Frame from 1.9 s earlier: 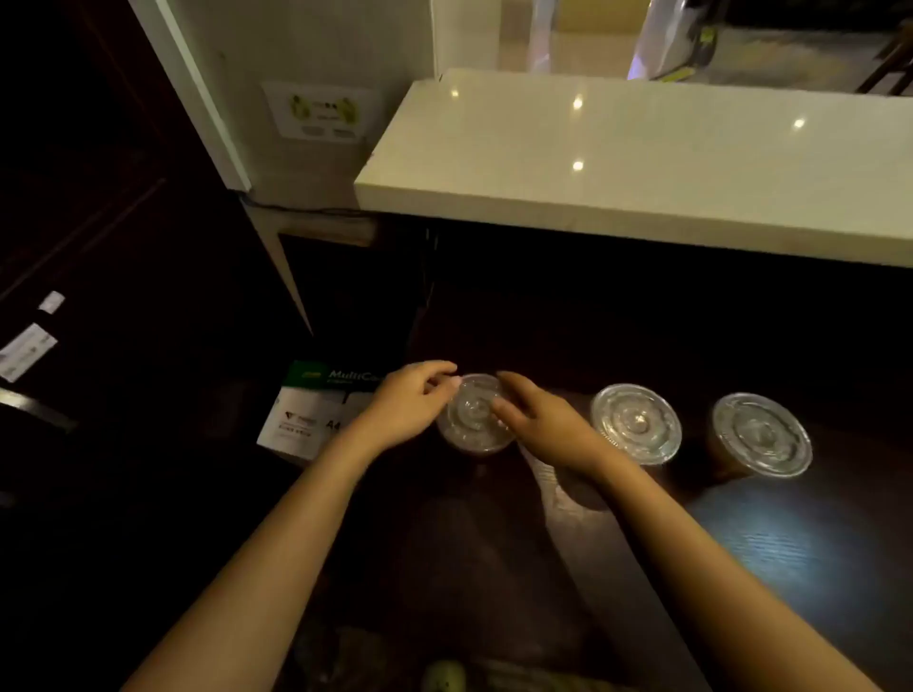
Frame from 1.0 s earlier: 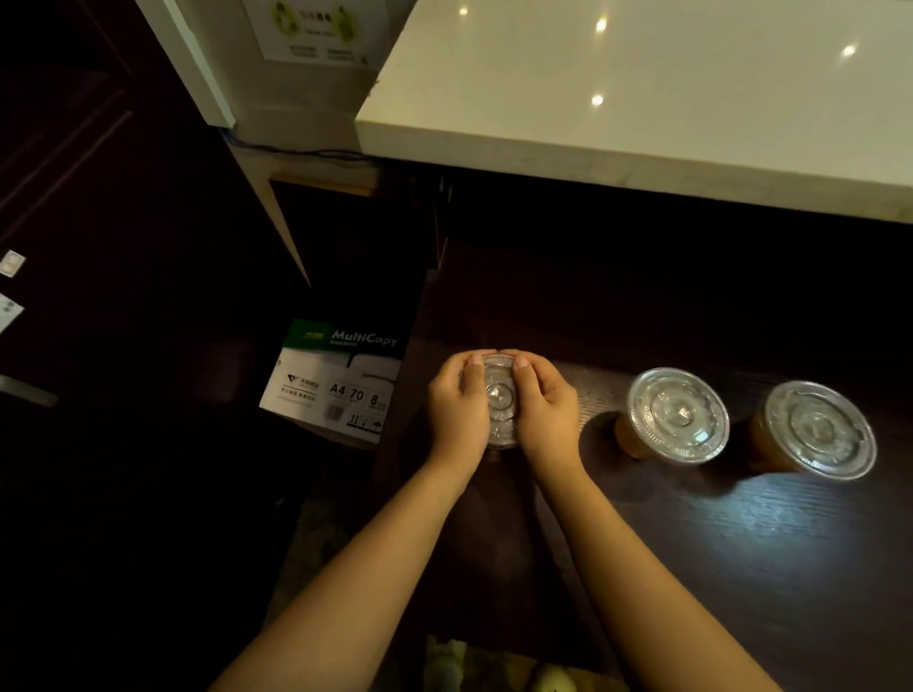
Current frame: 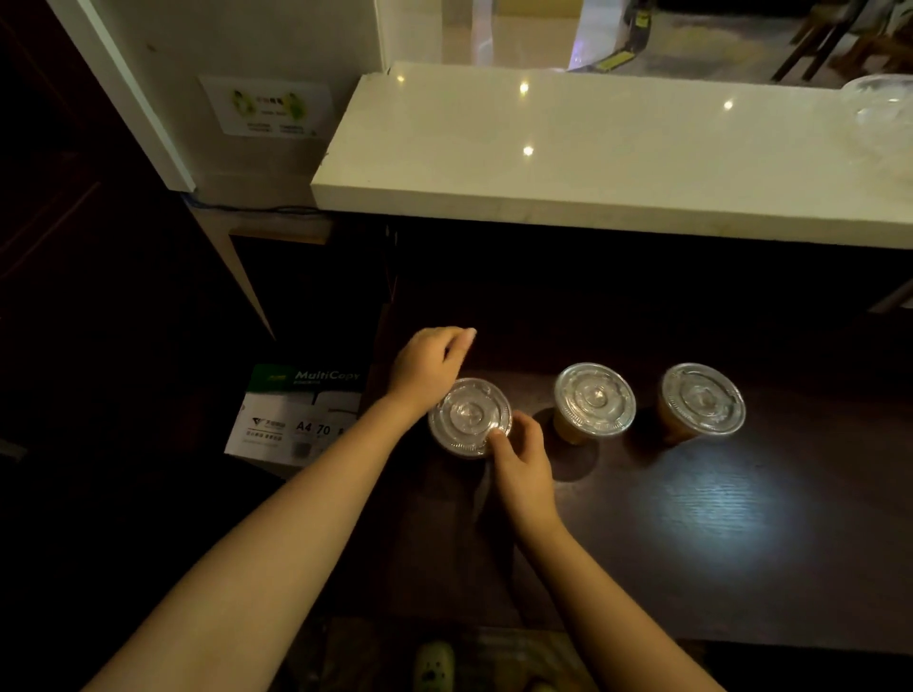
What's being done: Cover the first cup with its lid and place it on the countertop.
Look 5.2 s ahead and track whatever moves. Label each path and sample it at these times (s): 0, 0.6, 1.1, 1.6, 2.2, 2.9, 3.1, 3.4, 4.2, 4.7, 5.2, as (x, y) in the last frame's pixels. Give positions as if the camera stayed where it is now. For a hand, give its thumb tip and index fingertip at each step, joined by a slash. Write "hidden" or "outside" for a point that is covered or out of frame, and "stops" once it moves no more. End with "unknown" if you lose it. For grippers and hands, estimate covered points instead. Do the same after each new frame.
lidded plastic cup of reddish-brown drink: (471, 421) (473, 421) (478, 416) (488, 439) (488, 434) (473, 455) (470, 453) (472, 449) (485, 442) (577, 268) (727, 73)
left hand: (467, 333)/(469, 333) (443, 378)/(453, 371) (472, 368)/(484, 365) (530, 389)/(531, 369) (528, 394)/(527, 361) (488, 416)/(498, 396) (494, 403)/(505, 376) (496, 390)/(480, 366) (524, 397)/(500, 366) (598, 325)/(605, 190) (757, 91)/outside
right hand: (494, 420)/(501, 403) (483, 381)/(462, 381) (506, 387)/(488, 377) (496, 479)/(502, 423) (466, 467)/(472, 415) (473, 490)/(486, 437) (460, 486)/(467, 416) (445, 474)/(474, 422) (468, 473)/(482, 412) (543, 324)/(561, 256) (785, 73)/(647, 110)

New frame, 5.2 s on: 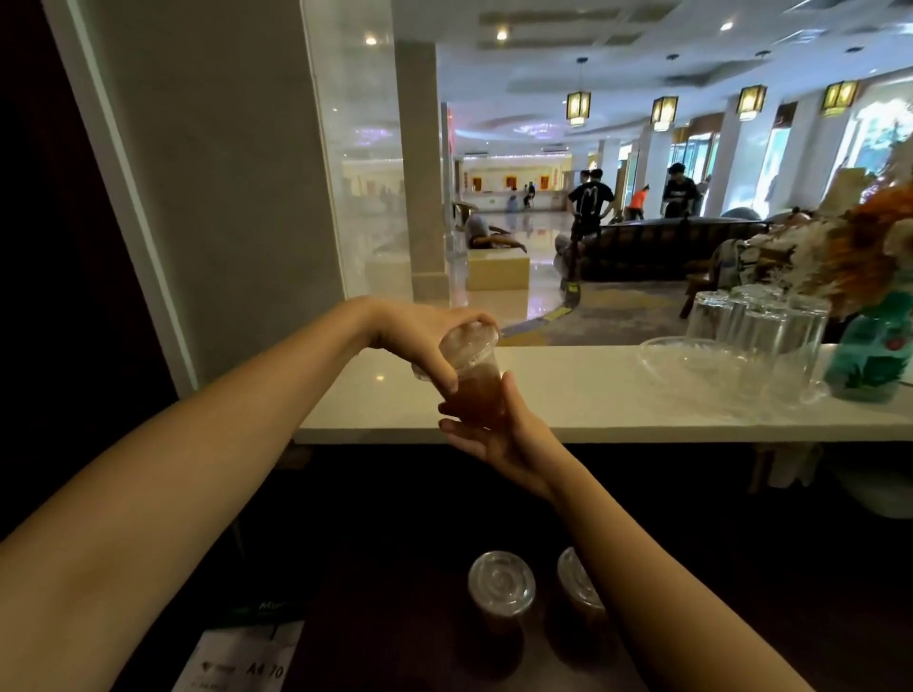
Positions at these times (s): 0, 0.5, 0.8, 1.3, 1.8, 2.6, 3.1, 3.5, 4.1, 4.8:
lidded plastic cup of reddish-brown drink: (469, 377) (470, 365) (472, 362) (474, 384) (478, 393) (473, 342) (482, 336) (480, 314) (486, 293) (499, 255)
left hand: (459, 390)/(499, 337) (435, 316)/(468, 346) (466, 361)/(462, 339) (460, 332)/(460, 337) (477, 405)/(469, 355) (475, 354)/(476, 328) (487, 351)/(485, 323) (479, 329)/(471, 312) (489, 274)/(472, 257) (501, 235)/(500, 237)
right hand: (500, 373)/(454, 387) (473, 367)/(486, 335) (484, 354)/(486, 325) (477, 378)/(482, 356) (482, 353)/(470, 383) (465, 332)/(463, 292) (479, 332)/(474, 291) (484, 306)/(488, 280) (486, 323)/(490, 296) (494, 281)/(494, 252)

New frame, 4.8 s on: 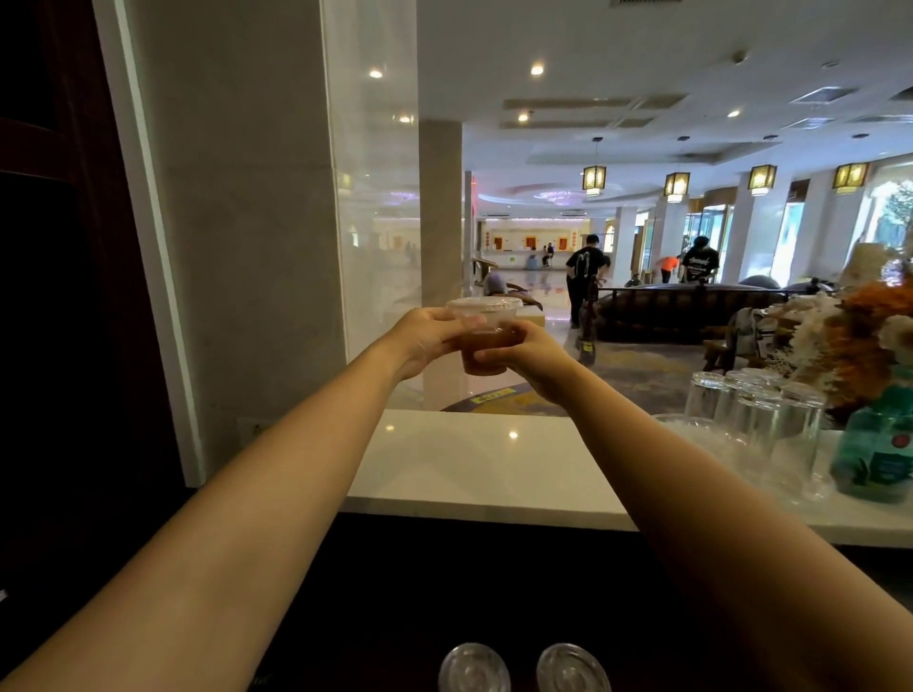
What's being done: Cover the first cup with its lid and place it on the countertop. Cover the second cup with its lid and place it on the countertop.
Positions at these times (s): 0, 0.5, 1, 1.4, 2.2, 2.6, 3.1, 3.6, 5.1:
lidded plastic cup of reddish-brown drink: (484, 337) (449, 346) (425, 419) (426, 427) stops
lidded plastic cup of orange drink: (474, 672) (474, 672) (474, 672) (474, 672) (474, 672) (474, 672) outside outside outside
left hand: (483, 321)/(484, 321) (446, 341)/(445, 330) (415, 423)/(418, 407) (418, 431)/(416, 413) (424, 489)/(423, 487) (445, 614)/(444, 593) outside/(426, 670) outside/(415, 685) (391, 673)/(396, 678)
right hand: (477, 362)/(481, 332) (445, 370)/(451, 344) (422, 446)/(426, 416) (424, 453)/(427, 427) (461, 512)/(466, 478) (474, 661)/(482, 621) (449, 686)/(450, 667) (434, 691)/(416, 683) (416, 685)/outside

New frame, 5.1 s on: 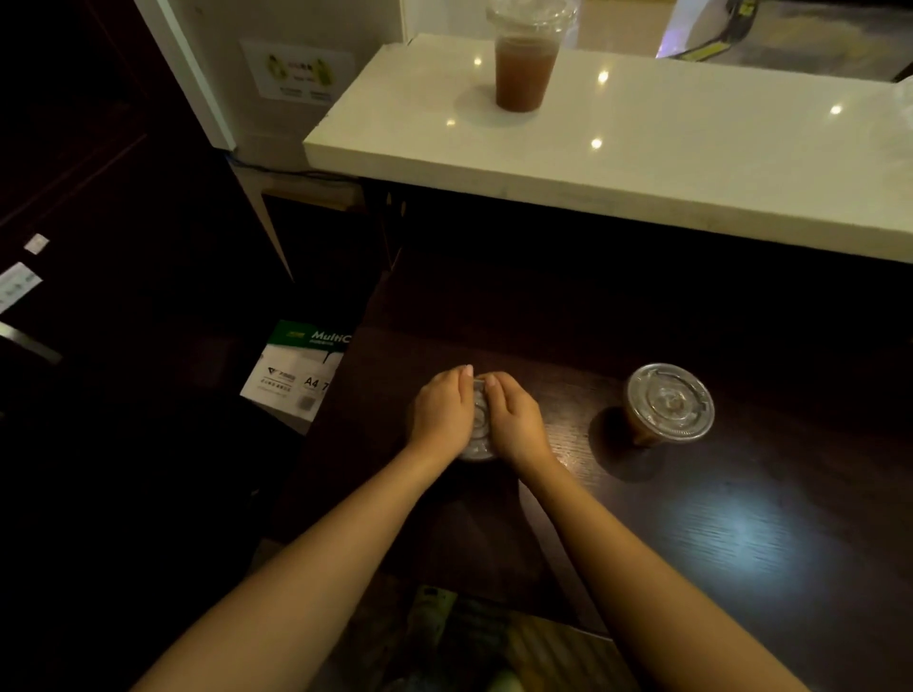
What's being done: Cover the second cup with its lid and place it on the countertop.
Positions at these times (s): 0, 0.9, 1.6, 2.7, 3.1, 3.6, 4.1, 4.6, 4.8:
lidded plastic cup of orange drink: (479, 421) (466, 417) (458, 422) (451, 429) (453, 421) (452, 423) (502, 330) (638, 107) (675, 73)
left hand: (463, 364)/(467, 366) (506, 375)/(507, 357) (530, 383)/(529, 373) (490, 367)/(496, 350) (496, 365)/(489, 364) (498, 366)/(494, 352) (548, 367)/(521, 277) (771, 40)/outside (812, 25)/outside
right hand: (490, 377)/(469, 385) (497, 408)/(493, 389) (462, 461)/(461, 412) (438, 463)/(465, 406) (429, 453)/(455, 403) (437, 455)/(453, 393) (477, 380)/(506, 318) (778, 79)/(652, 106) outside/(696, 48)

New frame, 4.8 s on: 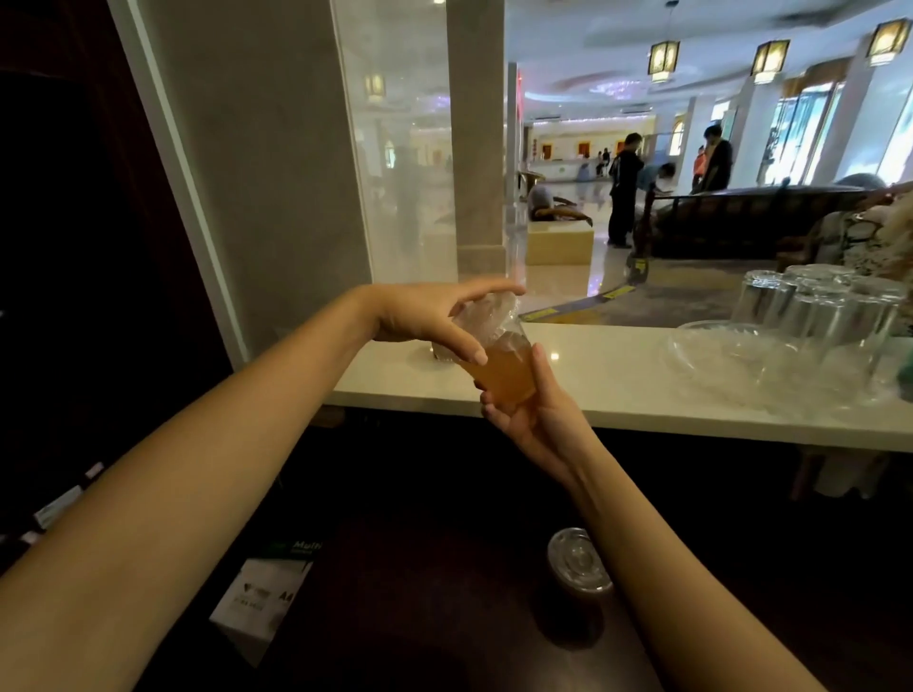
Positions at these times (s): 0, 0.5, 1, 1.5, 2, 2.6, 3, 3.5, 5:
lidded plastic cup of orange drink: (495, 354) (464, 327) (451, 334) (429, 344) (439, 342) (442, 269) (438, 260) (449, 253) (501, 208)
left hand: (494, 357)/(529, 290) (451, 283)/(476, 311) (453, 354)/(441, 276) (417, 320)/(455, 322) (431, 358)/(447, 309) (443, 291)/(433, 245) (435, 277)/(439, 259) (440, 263)/(428, 246) (486, 191)/(496, 194)
right hand: (535, 342)/(487, 351) (466, 327)/(484, 283) (454, 299)/(452, 319) (428, 350)/(441, 308) (433, 315)/(445, 322) (418, 268)/(440, 212) (417, 258)/(431, 243) (427, 241)/(444, 234) (492, 219)/(503, 204)

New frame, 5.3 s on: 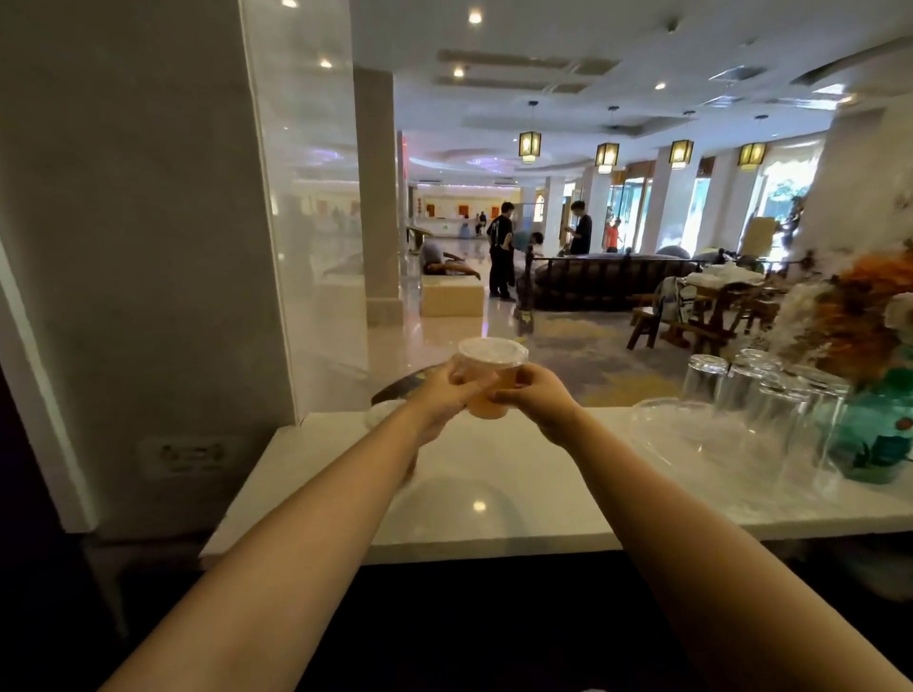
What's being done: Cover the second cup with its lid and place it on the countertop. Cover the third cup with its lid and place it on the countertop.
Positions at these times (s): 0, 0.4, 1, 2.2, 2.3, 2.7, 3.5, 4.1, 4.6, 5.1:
lidded plastic cup of orange drink: (489, 378) (469, 432) stops
left hand: (499, 376)/(485, 356) (479, 442)/(467, 426) (476, 443)/(451, 422) (603, 599)/(588, 585) (603, 645)/(589, 622) outside/(594, 686) outside outside outside outside/(364, 683)
right hand: (490, 398)/(492, 373) (469, 451)/(471, 425) (463, 461)/(471, 434) (644, 619)/(637, 603) (648, 655)/(639, 636) outside/(607, 686) outside outside outside outside

